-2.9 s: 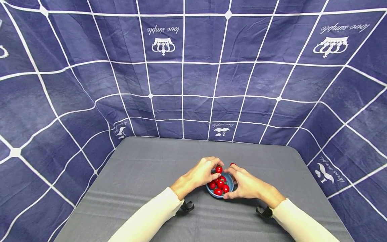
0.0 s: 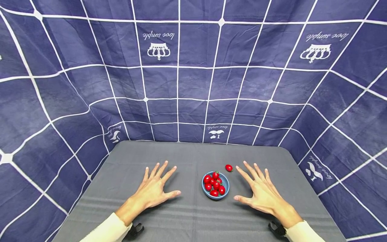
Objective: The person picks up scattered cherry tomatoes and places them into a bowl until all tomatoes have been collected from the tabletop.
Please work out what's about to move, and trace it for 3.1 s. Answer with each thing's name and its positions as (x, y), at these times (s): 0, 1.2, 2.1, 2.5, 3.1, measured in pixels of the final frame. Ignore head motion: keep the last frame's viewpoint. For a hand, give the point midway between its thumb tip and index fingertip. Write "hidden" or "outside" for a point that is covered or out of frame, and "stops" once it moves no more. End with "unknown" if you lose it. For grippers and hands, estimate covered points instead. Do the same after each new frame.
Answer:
red cherry tomato: (229, 168) (229, 168) (229, 169) (230, 170) (227, 176)
left hand: (174, 182) (183, 184) (202, 188) stops
right hand: (234, 185) (230, 174) (227, 173) (227, 174) (224, 180)

